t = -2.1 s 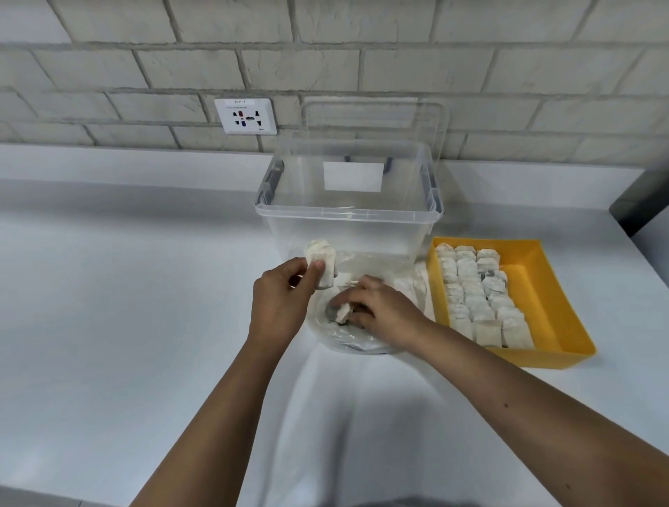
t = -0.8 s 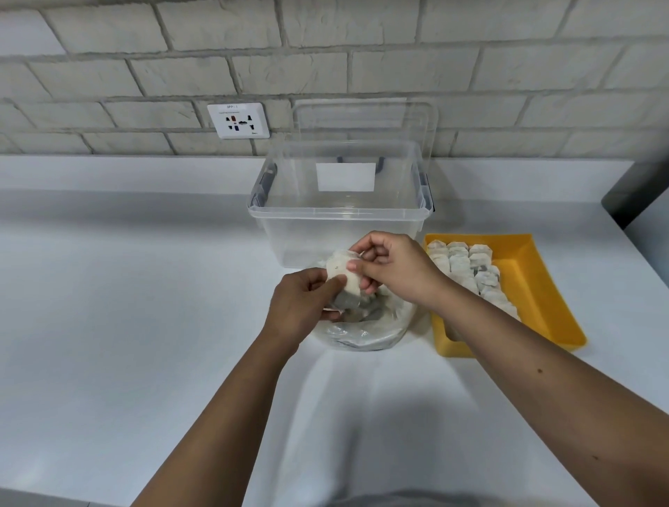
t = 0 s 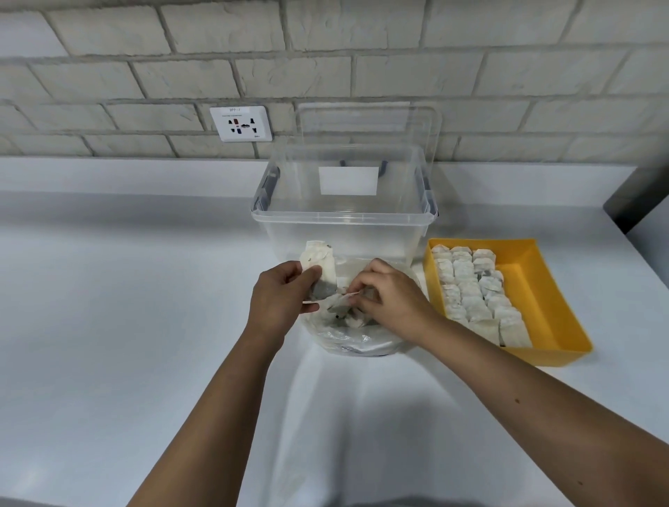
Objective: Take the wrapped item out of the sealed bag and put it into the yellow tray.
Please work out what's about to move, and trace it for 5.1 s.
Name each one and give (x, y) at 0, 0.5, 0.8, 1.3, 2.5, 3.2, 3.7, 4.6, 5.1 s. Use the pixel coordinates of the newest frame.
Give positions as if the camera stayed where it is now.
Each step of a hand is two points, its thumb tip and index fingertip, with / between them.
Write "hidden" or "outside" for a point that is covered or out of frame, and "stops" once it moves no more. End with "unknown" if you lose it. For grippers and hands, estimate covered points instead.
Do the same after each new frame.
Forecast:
stack of white tea bags: (320, 269) (405, 274) (456, 295) (459, 301) (487, 299) (475, 293) (472, 296) (457, 286) (457, 289)
white tea bag: (343, 302) (497, 286) (527, 330) (519, 332) hidden hidden hidden hidden hidden
white tea bag: hidden hidden hidden hidden (508, 301) (520, 330) (511, 331) stops
white tea bag: hidden hidden hidden hidden hidden hidden hidden (517, 310) (489, 329)
left hand: (316, 270)/(304, 293) (401, 274)/(392, 293) (452, 292)/(445, 307) (457, 296)/(443, 314) (483, 296)/(486, 300) (469, 292)/(476, 297) (467, 295)/(473, 301) (456, 278)/(458, 282) (453, 279)/(455, 284)
right hand: (349, 299)/(349, 295) (510, 277)/(512, 278) (533, 321)/(534, 320) (521, 329)/(527, 326) (513, 302)/(524, 298) (524, 334)/(524, 321) (511, 333)/(514, 314) (518, 308)/(526, 306) (492, 328)/(498, 323)

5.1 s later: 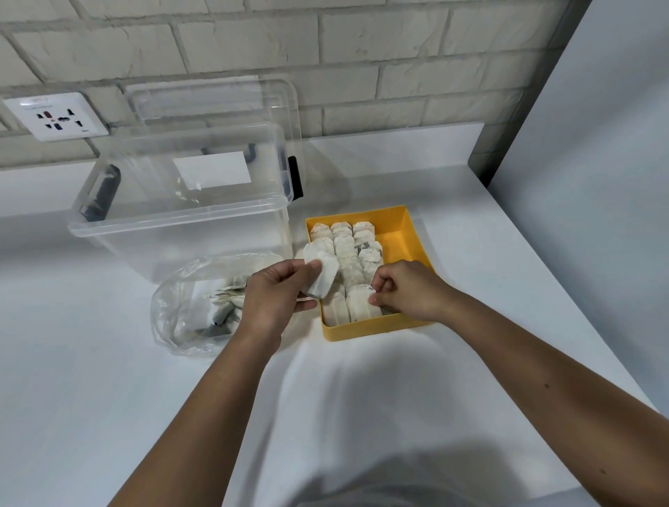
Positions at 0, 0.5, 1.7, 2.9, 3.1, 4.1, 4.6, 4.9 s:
stack of white tea bags: (322, 271) (333, 269) (346, 252) (350, 256) (355, 251) (389, 236) stops
left hand: (317, 262)/(320, 267) (328, 262)/(333, 267) (337, 240)/(340, 239) (340, 248)/(338, 248) (345, 242)/(343, 244) (342, 244)/(344, 245) (313, 247)/(316, 247) (206, 281)/(207, 279)
right hand: (368, 300)/(372, 294) (362, 263)/(365, 258) (384, 221)/(388, 221) (388, 220)/(403, 212) (380, 222)/(375, 209) (391, 225)/(396, 220) (338, 250)/(341, 238) (277, 293)/(268, 284)

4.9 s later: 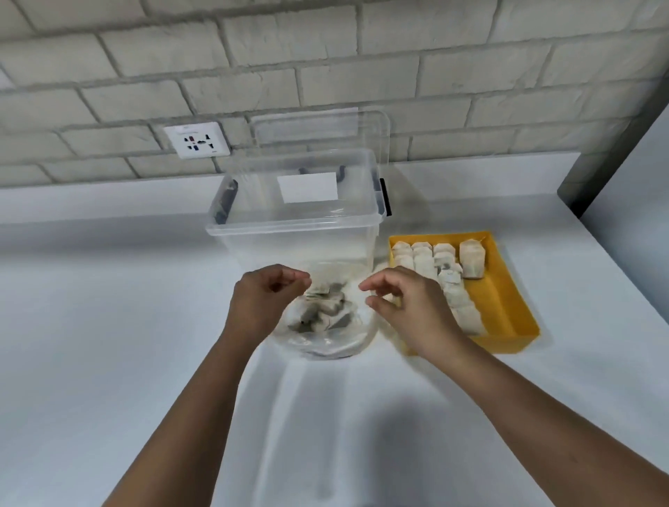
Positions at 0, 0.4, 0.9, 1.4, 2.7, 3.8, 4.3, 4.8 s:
bunch of white tea bags: hidden (304, 308) (301, 308) (300, 297) (303, 300) (287, 301) (328, 298) (374, 290)
white tea bag: hidden hidden hidden hidden hidden (317, 303) (350, 306) (399, 301)
left hand: (308, 282)/(308, 280) (310, 321)/(303, 310) (303, 304)/(299, 308) (302, 298)/(301, 303) (294, 296)/(297, 300) (279, 294)/(286, 294) (332, 288)/(339, 291) (377, 294)/(385, 293)
right hand: (368, 300)/(362, 290) (338, 313)/(326, 309) (330, 307)/(329, 298) (326, 289)/(319, 290) (323, 289)/(320, 295) (323, 307)/(325, 306) (362, 297)/(362, 305) (403, 298)/(406, 302)

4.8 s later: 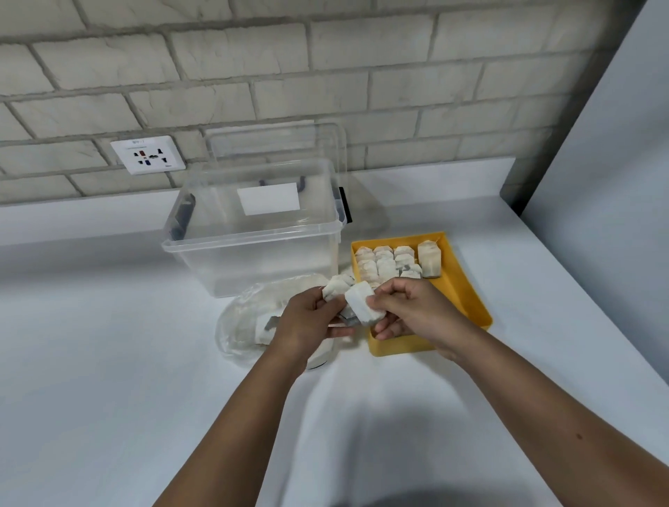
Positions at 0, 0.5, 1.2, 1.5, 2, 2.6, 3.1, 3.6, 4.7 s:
bunch of white tea bags: (340, 295) (385, 290) (401, 283) (406, 282) (407, 285) (399, 288) (394, 290) (398, 289) (399, 279)
white tea bag: (364, 303) (456, 263) (421, 263) (425, 266) (433, 270) (440, 281) (431, 266) (435, 253) hidden
left hand: (343, 298)/(350, 298) (381, 284)/(383, 283) (399, 274)/(398, 281) (404, 274)/(407, 277) (407, 274)/(405, 284) (394, 278)/(393, 289) (388, 280)/(388, 293) (392, 271)/(398, 284) (387, 280)/(392, 282)
right hand: (368, 300)/(371, 304) (457, 266)/(462, 260) (418, 262)/(419, 263) (420, 267)/(425, 256) (429, 265)/(429, 258) (426, 273)/(433, 266) (423, 256)/(430, 245) (392, 292)/(397, 275) (430, 259)/(429, 251)

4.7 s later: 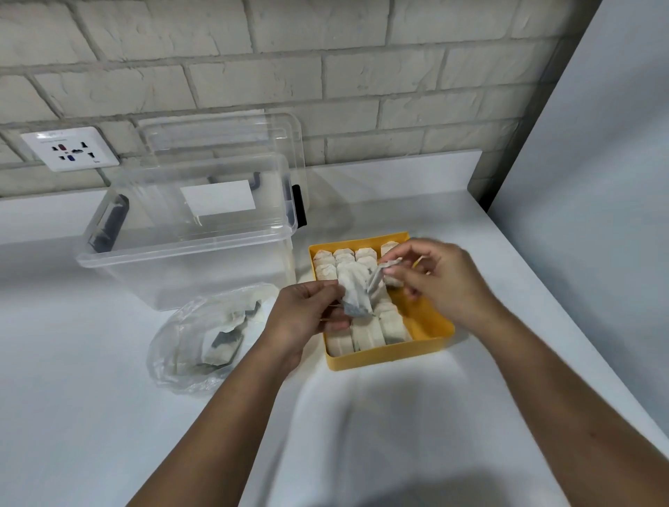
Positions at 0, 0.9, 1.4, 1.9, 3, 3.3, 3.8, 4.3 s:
bunch of white tea bags: (354, 290) (345, 295) (354, 295) (346, 284) (357, 284) (397, 273) (406, 292) (403, 292)
white tea bag: (380, 275) (396, 274) (396, 275) (396, 275) hidden hidden hidden hidden
white tea bag: hidden hidden hidden (419, 293) (405, 289) (405, 289) hidden hidden
left hand: (342, 291)/(347, 293) (332, 293)/(337, 292) (344, 290)/(349, 291) (340, 284)/(339, 289) (352, 288)/(350, 288) (358, 286)/(362, 282) (342, 292)/(347, 289) (334, 293)/(339, 290)
right hand: (386, 268)/(385, 260) (388, 268)/(387, 251) (352, 297)/(350, 272) (408, 291)/(416, 282) (367, 274)/(363, 254) (397, 265)/(402, 260) (402, 278)/(409, 275) (385, 273)/(396, 251)

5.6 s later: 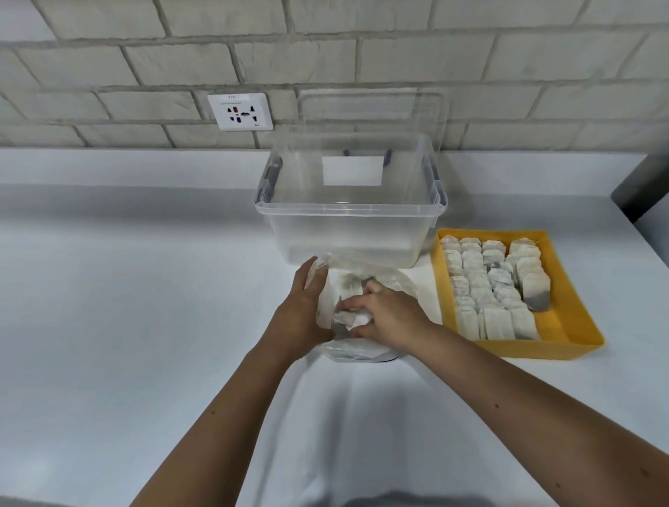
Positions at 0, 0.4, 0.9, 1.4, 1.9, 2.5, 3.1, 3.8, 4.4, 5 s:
small stack of white tea bags: (351, 319) (342, 322) (348, 293) (329, 271) (351, 288) (329, 282) (332, 286) (352, 297) (329, 288) (328, 290)
white tea bag: hidden hidden hidden (355, 314) (355, 286) hidden hidden hidden hidden hidden
white tea bag: hidden hidden hidden hidden hidden (331, 330) (347, 331) (377, 269) hidden hidden
left hand: (342, 333)/(329, 260) (344, 330)/(341, 289) (337, 294)/(330, 295) (321, 269)/(319, 273) (351, 281)/(349, 280) (322, 282)/(324, 278) (322, 281)/(325, 281) (340, 291)/(345, 300) (320, 284)/(321, 295) (316, 285)/(321, 290)
right hand: (344, 330)/(335, 304) (348, 320)/(347, 315) (367, 287)/(368, 287) (357, 300)/(360, 299) (359, 271)/(365, 278) (332, 333)/(341, 325) (338, 334)/(349, 328) (380, 275)/(384, 266) (358, 301)/(346, 290) (333, 334)/(338, 329)

